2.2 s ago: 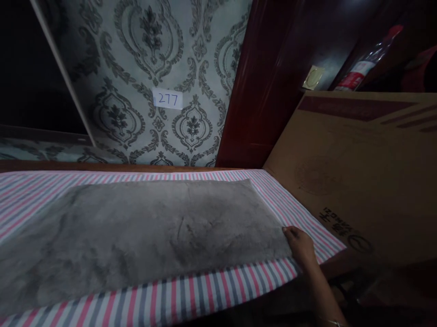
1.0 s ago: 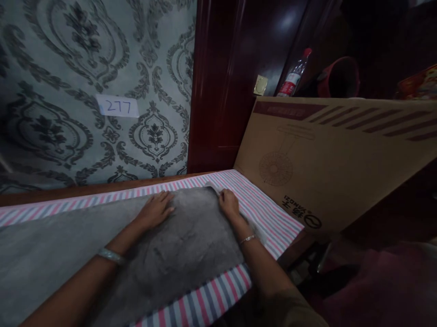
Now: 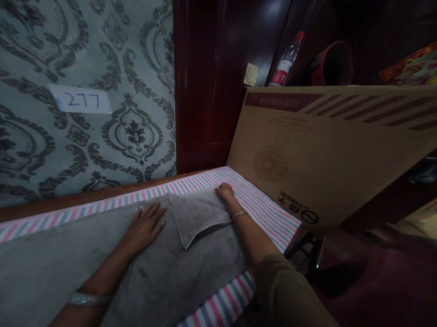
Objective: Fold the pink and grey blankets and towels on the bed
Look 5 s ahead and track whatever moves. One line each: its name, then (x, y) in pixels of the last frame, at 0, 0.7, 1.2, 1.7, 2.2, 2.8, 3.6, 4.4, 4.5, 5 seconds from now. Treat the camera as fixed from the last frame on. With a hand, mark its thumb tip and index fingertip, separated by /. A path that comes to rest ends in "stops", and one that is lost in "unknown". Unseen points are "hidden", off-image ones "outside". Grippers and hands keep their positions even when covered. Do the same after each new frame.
grey plush towel: (140, 262) (144, 257) (123, 289) (129, 293) (144, 271) (174, 247) (182, 233) (162, 258) (159, 260) outside
left hand: (163, 221)/(166, 209) (166, 224)/(170, 210) (166, 223)/(170, 209) (173, 220)/(175, 206) (187, 205)/(190, 194) (191, 171)/(193, 172) (197, 185)/(196, 185) (204, 205)/(207, 196) (204, 206)/(206, 196) (193, 233)/(196, 218)
right hand: (216, 190)/(218, 190) (214, 184)/(214, 182) (230, 214)/(223, 209) (234, 208)/(231, 209) (240, 211)/(238, 214) (234, 180)/(233, 187) (228, 195)/(229, 201) (252, 223)/(248, 213) (253, 226)/(249, 215) (208, 221)/(206, 208)

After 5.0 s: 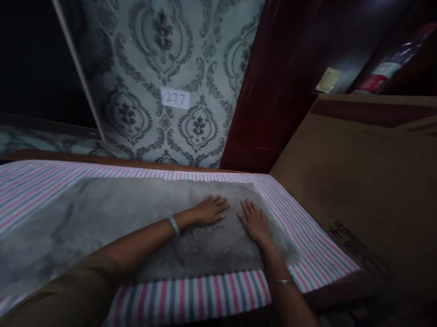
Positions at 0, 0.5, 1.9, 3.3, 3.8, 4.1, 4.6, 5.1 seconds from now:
grey plush towel: (154, 223) (154, 223) (146, 231) (158, 229) (161, 225) (160, 228) (160, 232) (141, 228)
left hand: (225, 216)/(229, 206) (77, 233)/(86, 216) (71, 193)/(72, 191) (68, 194)/(55, 200) (68, 189)/(59, 193) unknown
right hand: (239, 213)/(240, 202) (241, 216)/(241, 206) (207, 211)/(207, 202) (206, 209)/(206, 200) (206, 209)/(206, 198) (207, 209)/(207, 199) (207, 210)/(207, 201) (197, 210)/(195, 198)

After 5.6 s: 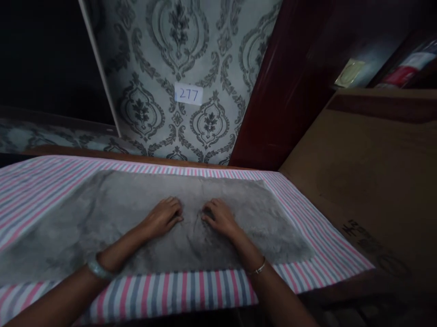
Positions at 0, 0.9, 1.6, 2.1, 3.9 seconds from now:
left hand: (183, 217)/(179, 217) (179, 214)/(175, 219) (185, 236)/(191, 224) (185, 271)/(199, 255) (144, 200)/(143, 186)
right hand: (203, 218)/(203, 212) (206, 214)/(204, 216) (213, 242)/(207, 225) (214, 257)/(209, 246) (169, 224)/(169, 204)

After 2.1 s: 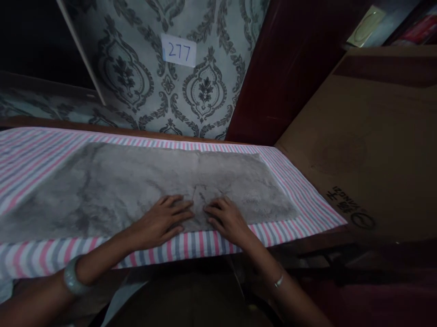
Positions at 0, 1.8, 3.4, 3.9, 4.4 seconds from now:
grey plush towel: (160, 186) (160, 186) (160, 186) (188, 174) (178, 179)
left hand: (183, 230)/(196, 217) (139, 172)/(136, 160) unknown
right hand: (210, 218)/(205, 210) (166, 192)/(165, 176) (244, 163)/(247, 156) (260, 155)/(260, 156) (259, 157)/(260, 160)

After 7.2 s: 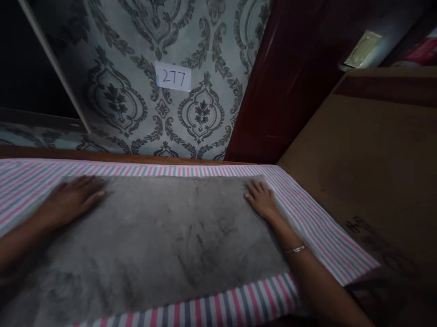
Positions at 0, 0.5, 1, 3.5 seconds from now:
grey plush towel: (160, 234) (160, 234) (160, 234) (202, 240)
right hand: (248, 192)/(249, 182) (266, 212)/(267, 200) (243, 232)/(239, 212) (195, 202)/(183, 205)

